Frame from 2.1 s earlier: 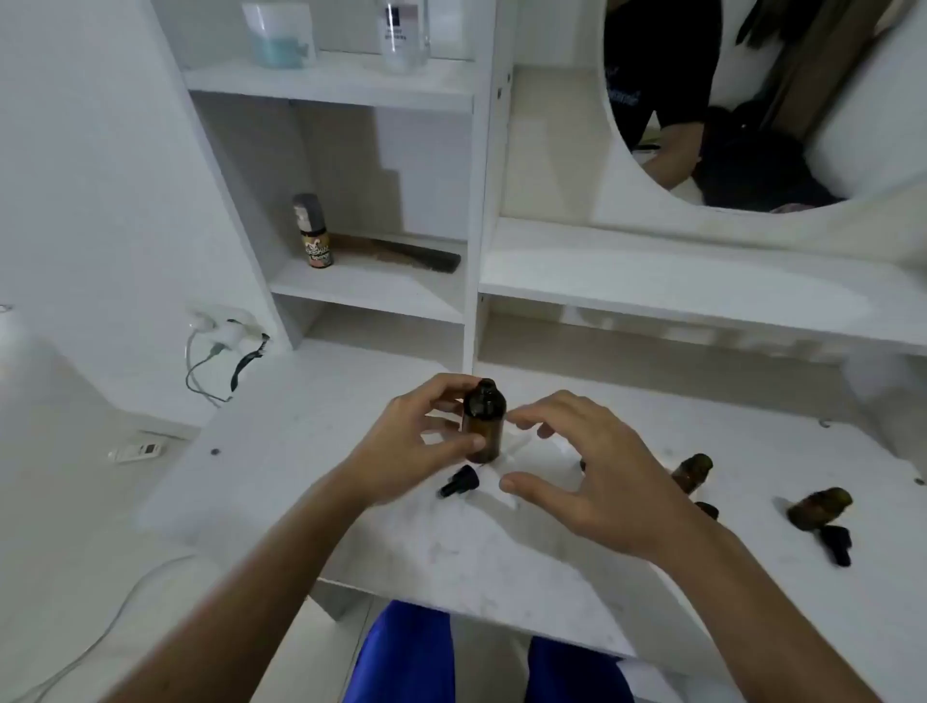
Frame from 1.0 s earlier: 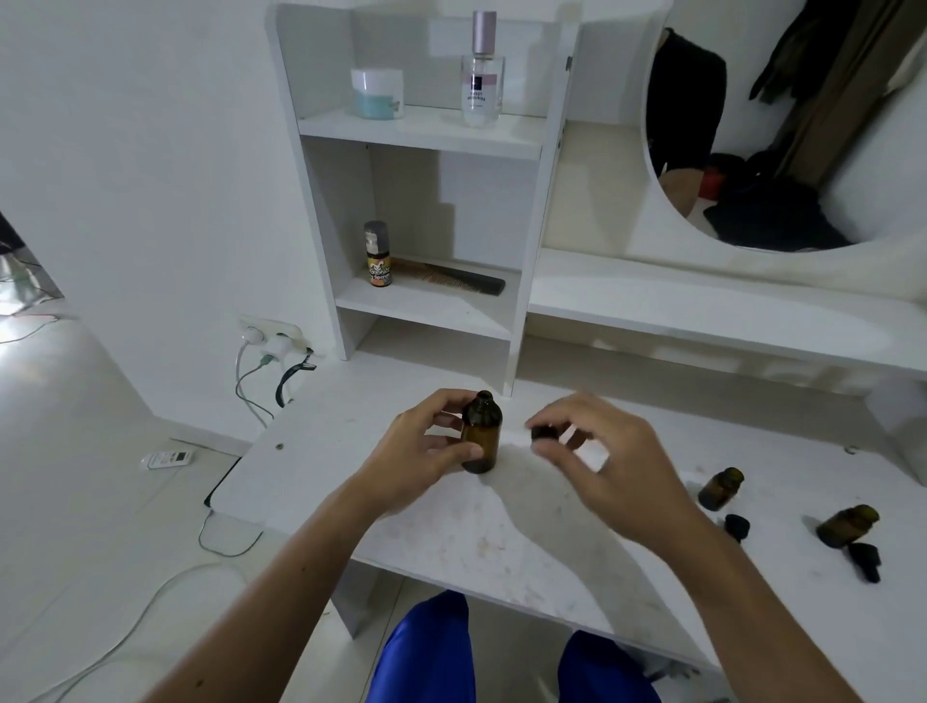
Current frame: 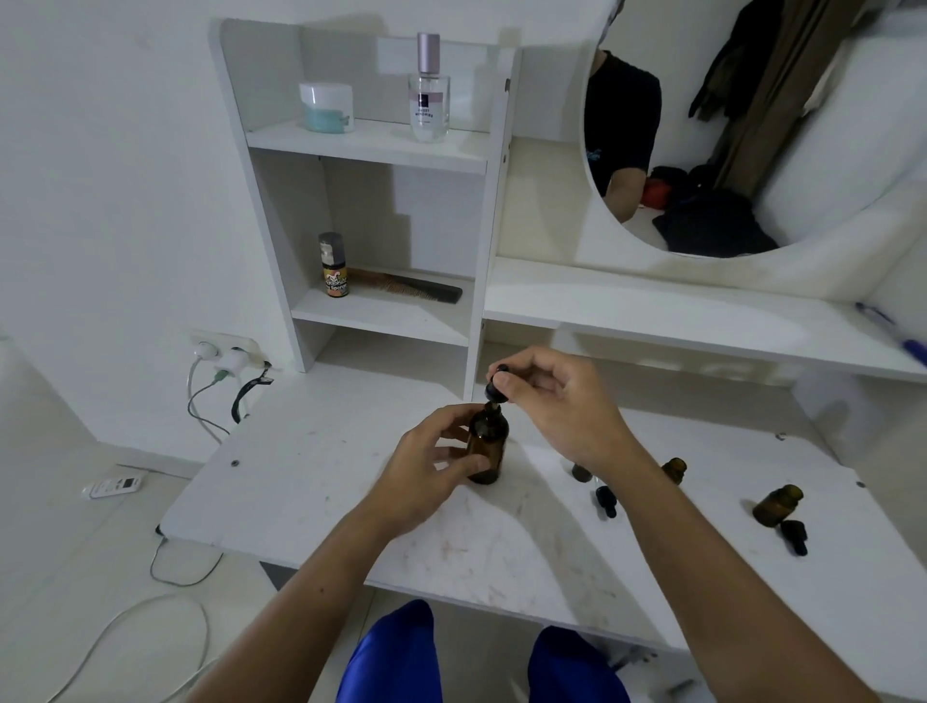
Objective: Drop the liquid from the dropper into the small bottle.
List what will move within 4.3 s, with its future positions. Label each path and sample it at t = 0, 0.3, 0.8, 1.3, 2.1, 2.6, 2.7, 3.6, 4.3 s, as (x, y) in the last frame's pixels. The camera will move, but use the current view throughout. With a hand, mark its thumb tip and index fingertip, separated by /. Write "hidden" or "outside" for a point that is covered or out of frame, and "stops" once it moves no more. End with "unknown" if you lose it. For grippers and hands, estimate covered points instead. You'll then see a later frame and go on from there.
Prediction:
large glass dropper with black cap: (497, 390) (490, 398) (492, 393) (508, 357) (646, 385) (639, 403) (632, 406) (630, 407) (538, 355)
left hand: (481, 455)/(482, 410) (478, 451)/(475, 406) (480, 451)/(474, 406) (480, 455)/(464, 405) (586, 481)/(572, 444) (601, 466)/(589, 441) (599, 466)/(589, 445) (593, 471)/(582, 439) (495, 481)/(453, 431)
right hand: (501, 379)/(495, 377) (495, 388)/(490, 388) (497, 381)/(492, 382) (515, 351)/(514, 338) (652, 373)/(654, 362) (645, 393)/(643, 382) (638, 398)/(635, 389) (633, 395)/(632, 384) (543, 346)/(546, 330)

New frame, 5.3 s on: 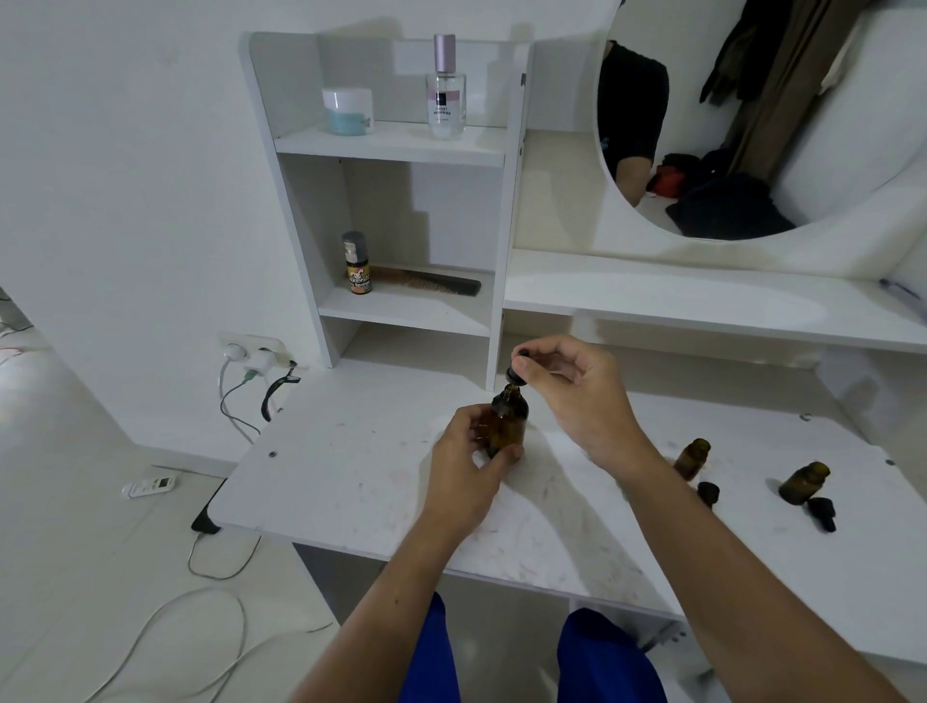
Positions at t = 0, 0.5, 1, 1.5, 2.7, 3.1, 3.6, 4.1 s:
large glass dropper with black cap: (517, 374) (514, 383) (518, 371) (625, 336) (641, 398) (641, 397) (658, 375) (592, 343)
left hand: (517, 447)/(493, 412) (516, 447)/(493, 411) (518, 446)/(492, 410) (528, 485)/(496, 452) (611, 456)/(604, 432) (608, 456)/(603, 434) (603, 461)/(593, 426) (520, 480)/(506, 445)
right hand: (519, 365)/(519, 358) (515, 374)/(517, 373) (520, 360)/(520, 353) (637, 321)/(642, 310) (653, 387)/(651, 386) (652, 383)/(650, 385) (665, 365)/(676, 354) (605, 332)/(616, 323)

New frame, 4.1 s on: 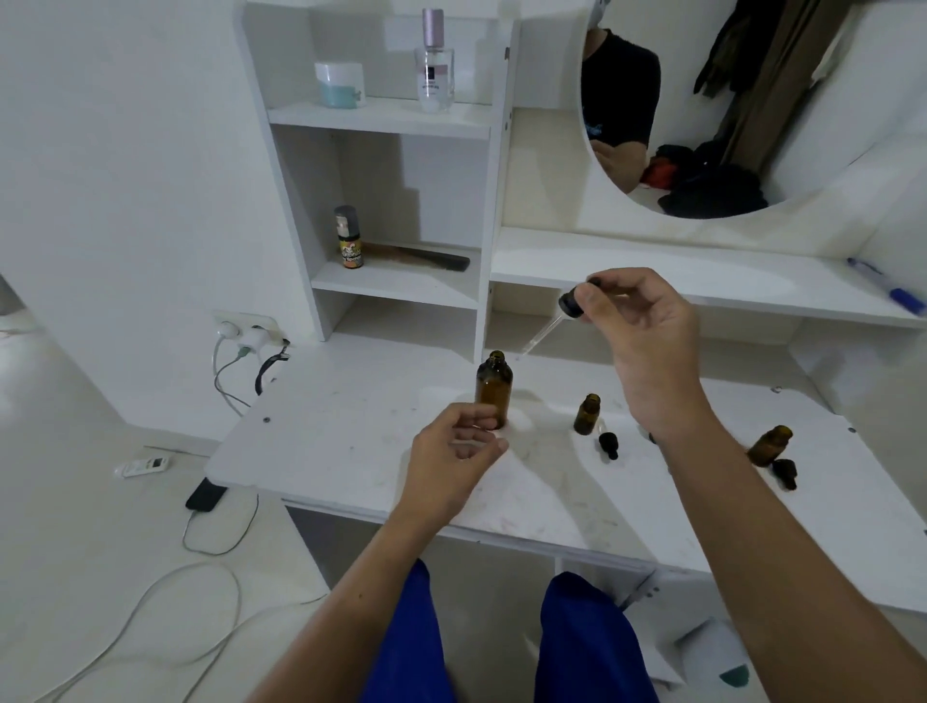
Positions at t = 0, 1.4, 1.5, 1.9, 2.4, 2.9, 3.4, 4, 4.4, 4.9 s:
large glass dropper with black cap: (569, 306) (501, 342) (501, 341) (504, 328) (571, 287) (642, 337) (622, 354) (614, 362) (630, 343) (574, 313)
left hand: (503, 440)/(490, 409) (499, 410)/(477, 378) (498, 410)/(478, 378) (499, 409)/(478, 377) (503, 425)/(454, 392) (586, 431)/(555, 397) (591, 423)/(579, 401) (590, 422)/(578, 402) (592, 425)/(571, 398) (511, 450)/(490, 417)
right hand: (582, 295)/(592, 286) (500, 332)/(506, 331) (499, 331)/(505, 331) (503, 320)/(509, 311) (583, 274)/(588, 265) (654, 325)/(663, 314) (631, 345)/(635, 339) (622, 350)/(628, 352) (639, 329)/(646, 326) (583, 298)/(589, 293)

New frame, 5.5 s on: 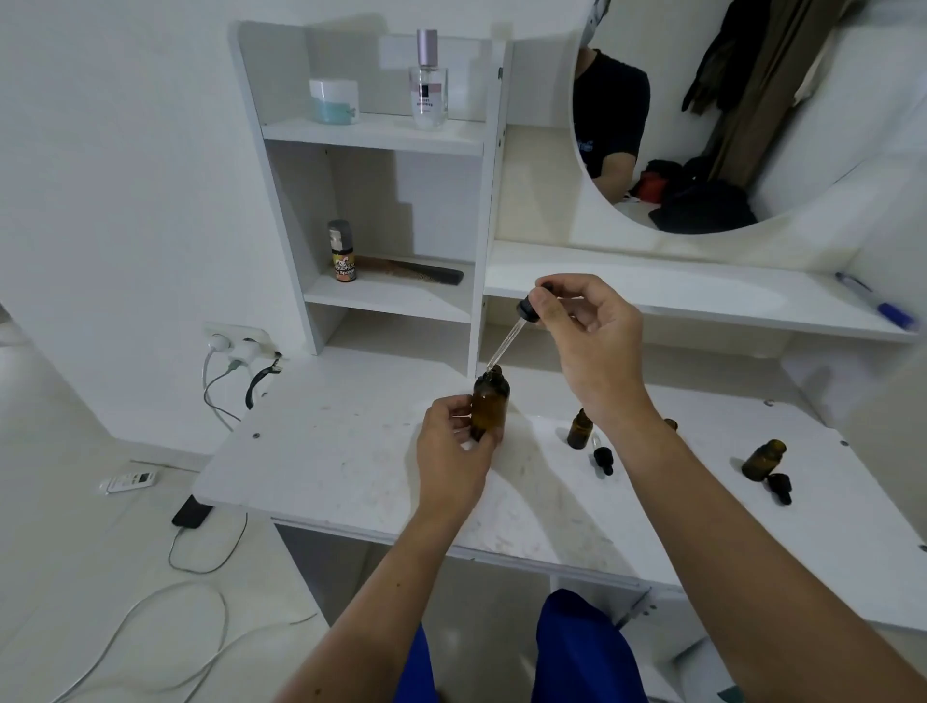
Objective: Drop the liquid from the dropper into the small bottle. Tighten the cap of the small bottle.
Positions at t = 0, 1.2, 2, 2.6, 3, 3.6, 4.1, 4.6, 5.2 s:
large glass dropper with black cap: (527, 310) (494, 369) stops
small black dropper cap: (603, 459) (603, 459) (603, 459) (603, 461) (602, 451) (594, 442) (630, 419) (608, 401) (584, 414)
left hand: (499, 426)/(469, 399) (496, 427)/(470, 398) (551, 461)/(531, 432) (582, 438)/(571, 413) stops
right hand: (538, 298)/(541, 290) (498, 358)/(494, 348) (606, 456)/(611, 438) (605, 479)/(607, 463) (601, 467)/(608, 457) (588, 452)/(592, 437) (647, 423)/(635, 406) (624, 399)/(607, 387) (593, 412)/(583, 396)

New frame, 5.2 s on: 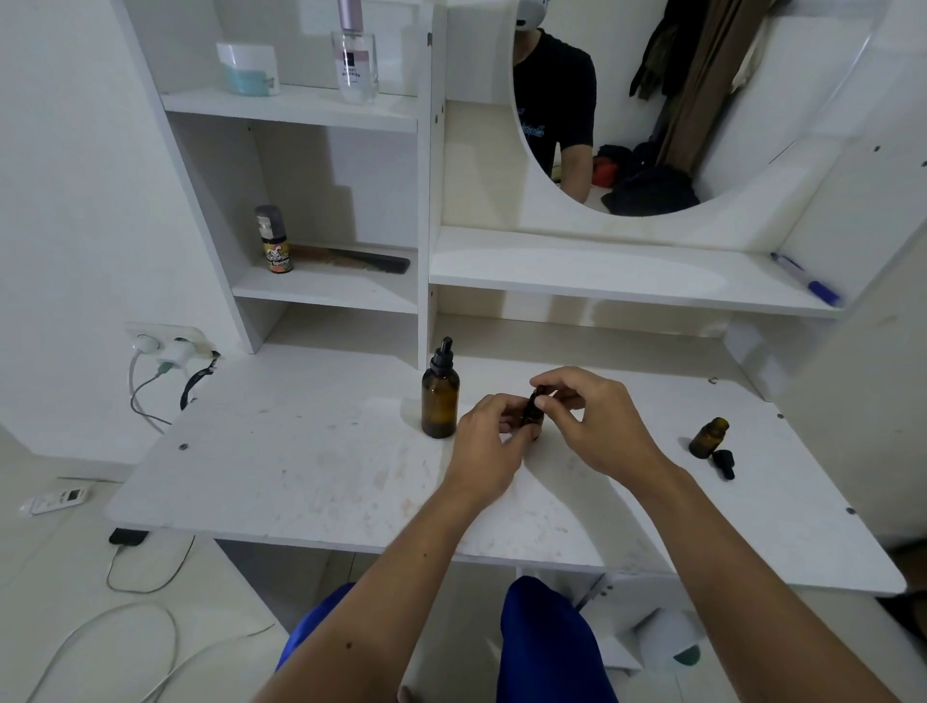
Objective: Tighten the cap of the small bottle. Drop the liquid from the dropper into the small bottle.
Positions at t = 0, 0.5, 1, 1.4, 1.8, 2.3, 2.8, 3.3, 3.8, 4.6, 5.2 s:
large glass dropper with black cap: (443, 357) (443, 357) (443, 357) (443, 357) (443, 357) (443, 357) (443, 357) (443, 357) (442, 359) (441, 359) (473, 300)
left hand: (534, 422)/(531, 402) (531, 424)/(529, 404) (534, 424)/(528, 402) (531, 423)/(528, 403) (533, 423)/(528, 403) (529, 424)/(525, 407) (527, 425)/(525, 404) (486, 460)/(477, 428) (459, 420)/(426, 381) stops
right hand: (545, 400)/(535, 385) (538, 407)/(547, 400) (543, 408)/(542, 384) (541, 410)/(538, 389) (539, 409)/(540, 388) (534, 410)/(539, 398) (532, 409)/(544, 397) (528, 372)/(540, 353) (452, 343)/(448, 336) (446, 343)/(442, 344) (488, 285)/(481, 269)

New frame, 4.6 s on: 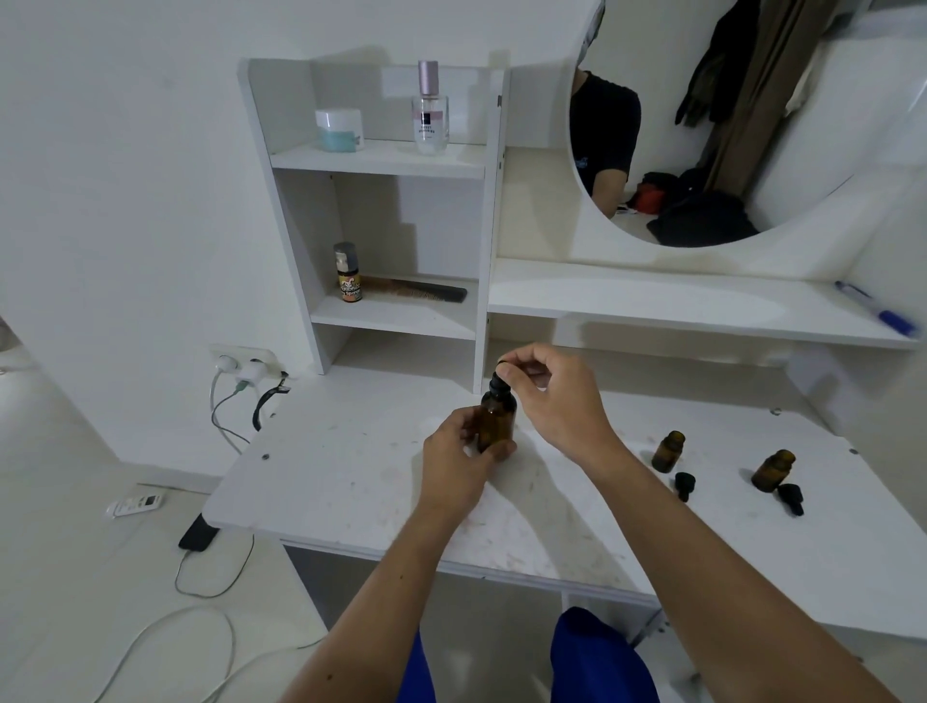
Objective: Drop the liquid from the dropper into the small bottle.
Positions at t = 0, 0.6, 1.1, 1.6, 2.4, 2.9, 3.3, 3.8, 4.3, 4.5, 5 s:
large glass dropper with black cap: (500, 383) (532, 327) (662, 380) (731, 393) (700, 404) (707, 396) (682, 362) (549, 335) (529, 340) (539, 336) (509, 363)
left hand: (511, 443)/(486, 411) (514, 447)/(481, 409) (590, 501)/(560, 462) (676, 466)/(646, 428) (678, 458)/(667, 437) (677, 458)/(661, 434) (640, 496)/(623, 457) (510, 466)/(466, 424) (505, 447)/(480, 415) stops
right hand: (505, 368)/(501, 369) (548, 315)/(542, 300) (688, 371)/(688, 362) (763, 384)/(760, 377) (719, 392)/(718, 398) (721, 385)/(731, 383) (701, 350)/(713, 348) (561, 323)/(572, 318) (538, 323)/(546, 319) (549, 317)/(557, 313) (508, 349)/(506, 342)

